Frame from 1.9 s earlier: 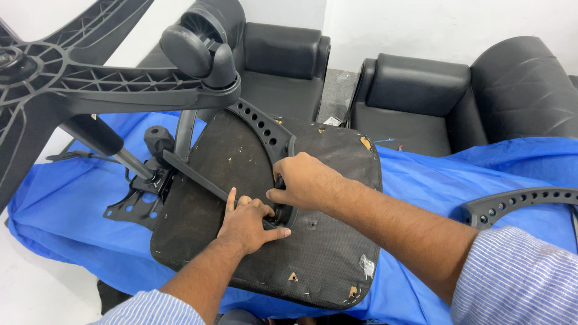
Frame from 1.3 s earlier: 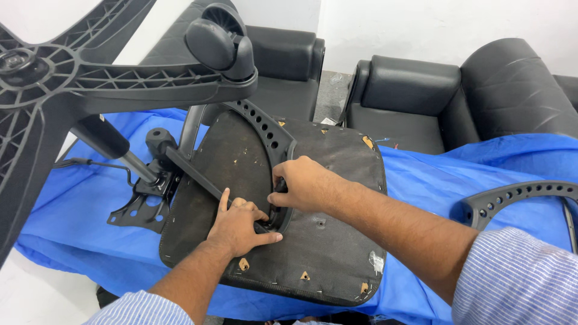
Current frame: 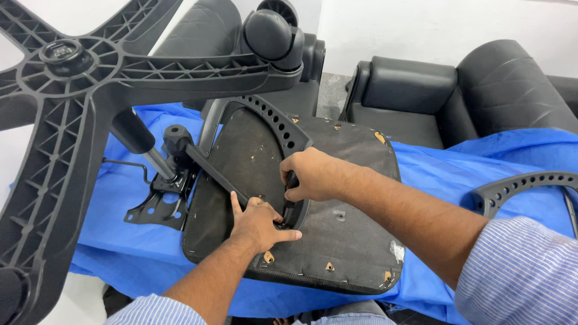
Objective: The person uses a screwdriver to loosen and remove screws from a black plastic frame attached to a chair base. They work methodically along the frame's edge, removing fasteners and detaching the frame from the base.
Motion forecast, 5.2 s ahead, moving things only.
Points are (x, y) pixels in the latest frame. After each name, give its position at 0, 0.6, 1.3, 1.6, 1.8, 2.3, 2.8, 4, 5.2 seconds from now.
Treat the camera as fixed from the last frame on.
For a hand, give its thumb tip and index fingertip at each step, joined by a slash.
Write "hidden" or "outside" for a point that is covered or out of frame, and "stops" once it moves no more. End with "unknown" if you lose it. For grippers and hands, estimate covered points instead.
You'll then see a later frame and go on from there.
black-handled screwdriver: (291, 188) (295, 183) (296, 181) (295, 179) (295, 178) (295, 177) (302, 173) (313, 168) (312, 171)
right hand: (291, 200)/(292, 187) (294, 193)/(295, 180) (294, 190)/(297, 176) (296, 189)/(296, 174) (297, 188)/(295, 173) (294, 188)/(297, 171) (301, 181)/(306, 166) (307, 169)/(319, 163) (318, 176)/(317, 166)

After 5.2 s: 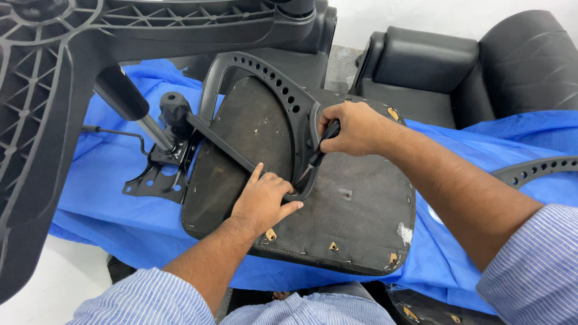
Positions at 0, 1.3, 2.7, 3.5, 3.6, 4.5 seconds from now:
black-handled screwdriver: (323, 144) (305, 152) (310, 143) (309, 152) (310, 149) (304, 146)
right hand: (329, 150)/(328, 140) (303, 161)/(303, 152) (308, 149)/(316, 134) (309, 157)/(311, 144) (307, 155)/(313, 141) (296, 150)/(302, 136)

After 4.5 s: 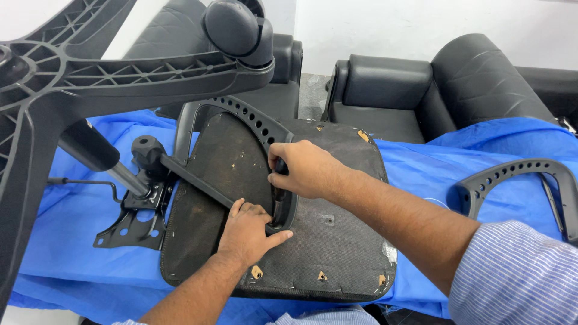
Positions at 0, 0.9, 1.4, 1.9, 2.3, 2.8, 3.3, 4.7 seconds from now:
black-handled screwdriver: (280, 177) (279, 172) (283, 172) (284, 173) (284, 172) (282, 175) (285, 177) (292, 173)
right hand: (273, 181)/(277, 167) (265, 179)/(272, 157) (274, 176)/(278, 153) (275, 178)/(279, 155) (276, 179)/(279, 157) (275, 184)/(278, 157) (277, 185)/(280, 160) (287, 182)/(290, 160)

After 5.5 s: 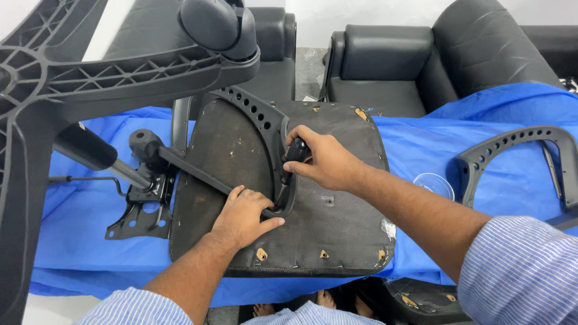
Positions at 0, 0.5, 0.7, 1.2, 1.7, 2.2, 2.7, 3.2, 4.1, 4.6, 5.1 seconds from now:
black-handled screwdriver: (293, 159) (289, 161) (287, 160) (285, 162) (292, 159) (306, 159) (285, 176) (279, 177) (268, 174) (277, 173) (281, 174)
left hand: (283, 223)/(270, 206) (283, 223)/(270, 207) (283, 222)/(270, 207) (288, 226)/(270, 206) (287, 224)/(270, 206) (287, 220)/(270, 205) (287, 222)/(270, 205) (287, 224)/(271, 207) (293, 222)/(267, 197) (280, 206)/(273, 201) (281, 205)/(273, 203)
right hand: (287, 168)/(291, 146) (283, 170)/(285, 147) (283, 170)/(284, 143) (278, 172)/(279, 149) (286, 167)/(289, 141) (302, 157)/(308, 141) (280, 188)/(275, 168) (278, 187)/(273, 176) (269, 190)/(252, 166) (270, 176)/(255, 162) (269, 181)/(261, 164)

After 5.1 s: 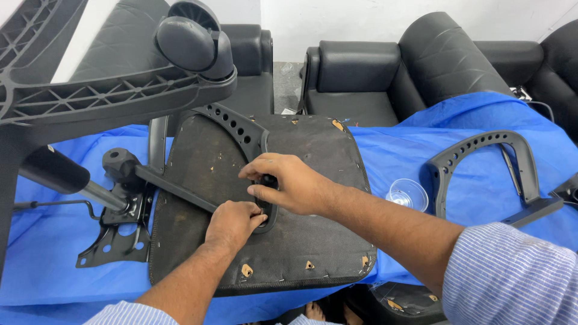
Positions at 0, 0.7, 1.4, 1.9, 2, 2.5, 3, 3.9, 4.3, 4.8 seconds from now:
black-handled screwdriver: (266, 186) (257, 183) (254, 182) (256, 182) (257, 182) (264, 177) (266, 176) (268, 177) (277, 172) (294, 160)
left hand: (267, 217)/(259, 215) (273, 229)/(254, 214) (247, 232)/(249, 221) (253, 244)/(254, 223) (254, 243)/(254, 223) (254, 237)/(255, 224) (267, 226)/(263, 223) (255, 219)/(256, 223) (257, 218)/(255, 220) (260, 217)/(256, 222)
right hand: (253, 194)/(245, 177) (248, 186)/(238, 169) (249, 194)/(231, 167) (252, 193)/(233, 168) (253, 193)/(234, 168) (255, 187)/(244, 161) (256, 185)/(247, 161) (265, 188)/(258, 164) (273, 182)/(267, 158) (293, 159)/(294, 140)

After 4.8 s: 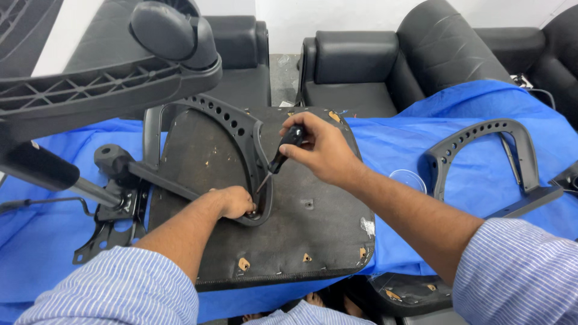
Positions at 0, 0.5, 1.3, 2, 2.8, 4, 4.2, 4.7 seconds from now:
black-handled screwdriver: (285, 150) (284, 156) (273, 167) (265, 176) (258, 191) (258, 178) (258, 178) (253, 184)
left hand: (254, 208)/(250, 213) (249, 209)/(253, 207) (250, 211)/(250, 196) (249, 211)/(250, 210) (248, 211)/(252, 209) (261, 195)/(263, 196) (261, 195)/(266, 196) (261, 197)/(268, 197)
right hand: (284, 149)/(286, 130) (282, 156)/(281, 137) (270, 177)/(264, 155) (264, 187)/(255, 164) (262, 206)/(241, 185) (252, 190)/(260, 176) (257, 187)/(258, 175) (250, 191)/(246, 177)

